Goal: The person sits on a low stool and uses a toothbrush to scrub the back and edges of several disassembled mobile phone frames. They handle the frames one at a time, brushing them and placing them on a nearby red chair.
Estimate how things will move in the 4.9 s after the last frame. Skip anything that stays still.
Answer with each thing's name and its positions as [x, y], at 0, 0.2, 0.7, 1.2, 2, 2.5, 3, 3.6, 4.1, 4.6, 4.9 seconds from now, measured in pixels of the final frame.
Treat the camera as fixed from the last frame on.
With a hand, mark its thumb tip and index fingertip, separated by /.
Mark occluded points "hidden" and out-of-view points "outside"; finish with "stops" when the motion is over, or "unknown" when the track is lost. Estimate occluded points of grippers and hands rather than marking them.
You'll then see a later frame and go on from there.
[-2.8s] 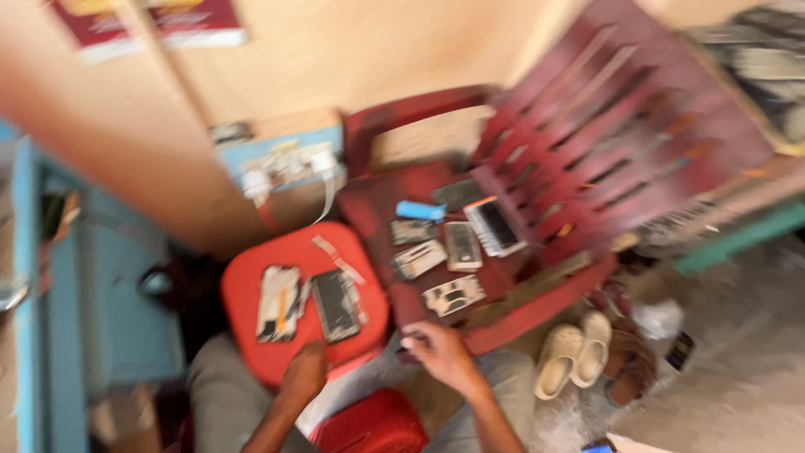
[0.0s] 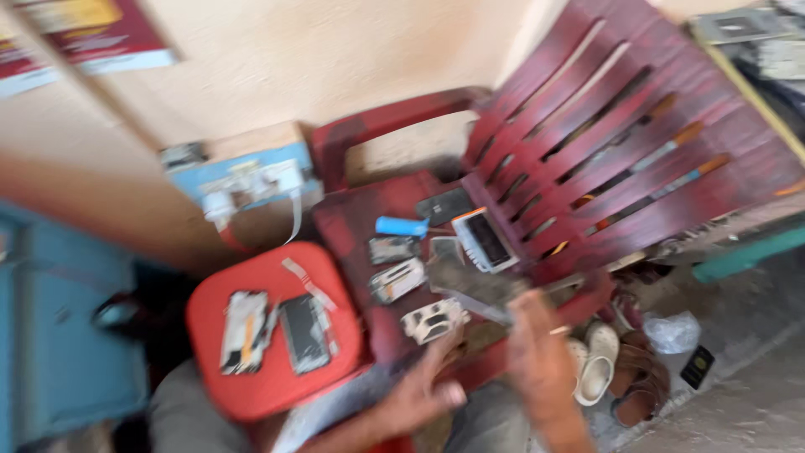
dusty black phone with blue back: [475, 287] [401, 331] [346, 361] [402, 350] [416, 365] [392, 371] [353, 390] [352, 387] [322, 402] [297, 393] [294, 391]
glossy black phone screen: hidden hidden [338, 416] [286, 360] [319, 330] [312, 320] stops
left hand: [458, 397]/[455, 333] [401, 353]/[421, 334] [337, 384]/[347, 361] [286, 368]/[288, 347] [315, 338]/[300, 322] [319, 344]/[332, 347] [325, 397]/[338, 372] [325, 411]/[335, 386] [325, 411]/[329, 369] [279, 390]/[323, 368] [274, 384]/[318, 364]
right hand: [524, 322]/[523, 300] [435, 380]/[432, 362] [379, 381]/[384, 363] [421, 384]/[418, 372] [414, 409]/[414, 388] [405, 406]/[405, 386] [386, 401]/[400, 363] [368, 412]/[375, 380] [325, 441]/[325, 411] [377, 403]/[377, 381] [426, 362]/[429, 344]

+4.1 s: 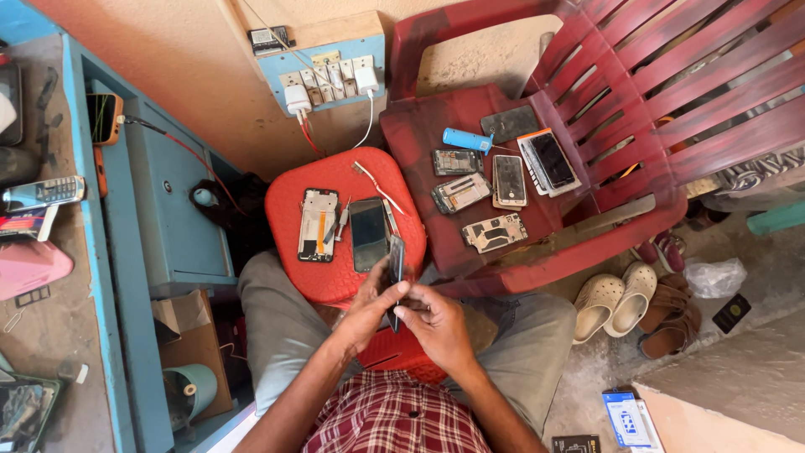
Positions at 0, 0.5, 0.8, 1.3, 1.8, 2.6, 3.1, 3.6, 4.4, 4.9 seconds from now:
dusty black phone with blue back: [396, 279] [376, 268] [373, 266] [374, 258] [375, 263] [380, 257] [379, 251] [377, 249] [376, 250] [382, 244]
phone display frame with silver back and orange strip: [538, 166] [538, 166] [538, 166] [538, 166] [538, 166] [538, 166] [538, 166] [539, 160] [538, 142] [543, 131]
small black phone screen: [551, 160] [551, 160] [551, 160] [551, 160] [548, 155] [554, 157] [555, 144] [548, 142] stops
left hand: [402, 284]/[398, 256] [363, 261]/[395, 252] [359, 256]/[392, 247] [361, 248]/[394, 243] [365, 253]/[400, 258] [374, 246]/[406, 255] [364, 240]/[399, 241] [362, 240]/[393, 237] [361, 239]/[395, 236] [359, 235]/[397, 227]
right hand: [400, 310]/[399, 286] [443, 285]/[441, 269] [490, 253]/[491, 240] [538, 234]/[540, 223] [549, 179]/[562, 159] [547, 182]/[569, 160] [558, 171]/[565, 148] [536, 186]/[552, 173] [553, 151]/[556, 148] [555, 156]/[551, 155]

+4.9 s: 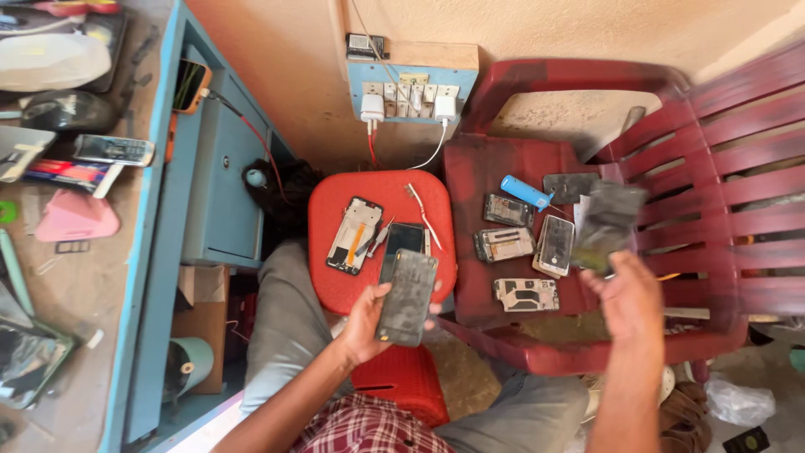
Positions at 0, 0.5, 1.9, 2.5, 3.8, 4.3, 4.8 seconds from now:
dusty black phone with blue back: [407, 298] [397, 305] [321, 295] [326, 293] [372, 307] [373, 317] [386, 331]
phone display frame with silver back and orange strip: [609, 226] [426, 301] [407, 250] [419, 256] stops
red and white toothbrush: [425, 216] [425, 216] [425, 216] [427, 213] [383, 312] [367, 344] [412, 342]
left hand: [387, 283]/[428, 283] [388, 292]/[421, 292] [295, 290]/[335, 272] [298, 275]/[345, 263] [325, 280]/[371, 253] [326, 290]/[381, 267] [337, 302]/[376, 262]
right hand: [614, 257]/[610, 254] [448, 336]/[439, 318] [402, 280]/[407, 272] [446, 244]/[448, 243] [402, 344]/[407, 320] [406, 374]/[402, 342] [420, 380]/[419, 355]

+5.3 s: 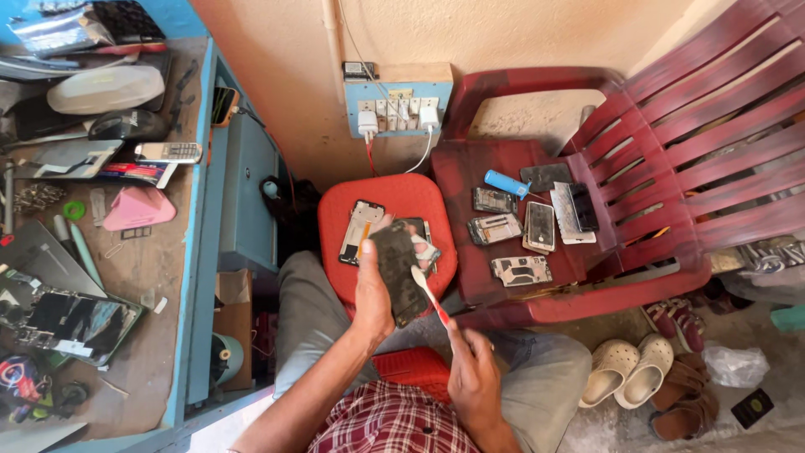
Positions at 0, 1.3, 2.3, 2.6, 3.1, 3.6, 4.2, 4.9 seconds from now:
dusty black phone with blue back: [401, 273] [408, 241] [439, 251] [444, 258] [442, 259] [458, 259] [454, 255] [477, 268]
red and white toothbrush: [434, 302] [441, 310] [435, 281] [469, 269] [443, 265] [483, 272] [454, 289] [506, 265]
left hand: [363, 240]/[391, 215] [362, 219]/[387, 188] [403, 230]/[422, 196] [415, 236]/[432, 203] [410, 230]/[430, 199] [424, 236]/[441, 201] [426, 235]/[448, 204] [446, 236]/[473, 212]
right hand: [458, 338]/[454, 311] [460, 349]/[461, 331] [464, 320]/[463, 294] [465, 310]/[470, 282] [459, 320]/[455, 288] [483, 333]/[485, 300] [475, 331]/[476, 301] [508, 313]/[514, 281]

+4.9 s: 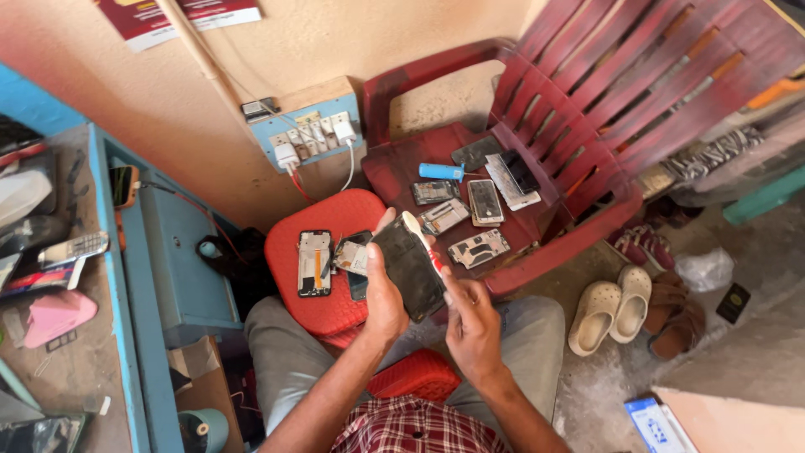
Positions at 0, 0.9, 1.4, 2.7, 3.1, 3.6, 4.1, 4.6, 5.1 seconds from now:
dusty black phone with blue back: [409, 267] [414, 271] [413, 267] [407, 271] [411, 271] [402, 263] [389, 261] [376, 258] [363, 254]
red and white toothbrush: [433, 255] [435, 260] [435, 254] [414, 269] [431, 254] [395, 269] [436, 286] [435, 302] [432, 294]
left hand: [367, 246]/[390, 214] [379, 249]/[398, 215] [372, 257]/[397, 215] [368, 254]/[395, 213] [366, 254]/[390, 210] [354, 247]/[378, 204] [338, 244]/[360, 199] [327, 240]/[347, 196] [315, 238]/[340, 192]
right hand: [457, 299]/[448, 268] [451, 296]/[456, 268] [441, 298]/[441, 267] [444, 299]/[442, 264] [438, 303]/[431, 274] [425, 306]/[417, 277] [454, 325]/[448, 295] [448, 338]/[445, 312] [442, 341]/[437, 314]

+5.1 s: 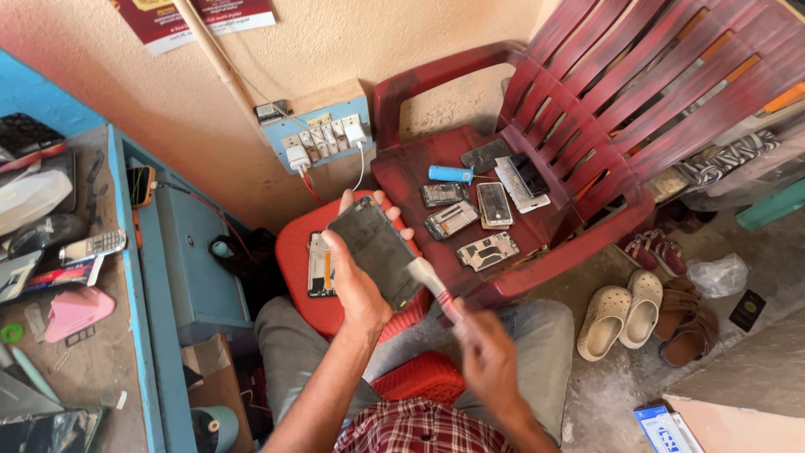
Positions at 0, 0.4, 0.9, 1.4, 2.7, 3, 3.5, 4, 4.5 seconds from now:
dusty black phone with blue back: [375, 253] [376, 251] [404, 265] [411, 266] [392, 245] [391, 253] [427, 279] [426, 273] [424, 266]
red and white toothbrush: [441, 294] [419, 325] [436, 263] [444, 276] [397, 258] [414, 248] [452, 248] stops
left hand: [328, 236]/[352, 193] [320, 235]/[346, 193] [351, 248]/[376, 204] [366, 247]/[387, 206] [348, 240]/[369, 207] [344, 241]/[366, 210] [389, 249]/[415, 231] [389, 246]/[412, 213] [380, 242]/[404, 207]
right hand: [451, 342]/[446, 315] [454, 346]/[447, 317] [461, 302]/[455, 273] [466, 318]/[462, 289] [435, 291]/[433, 263] [440, 290]/[436, 260] [471, 299]/[470, 268] stops

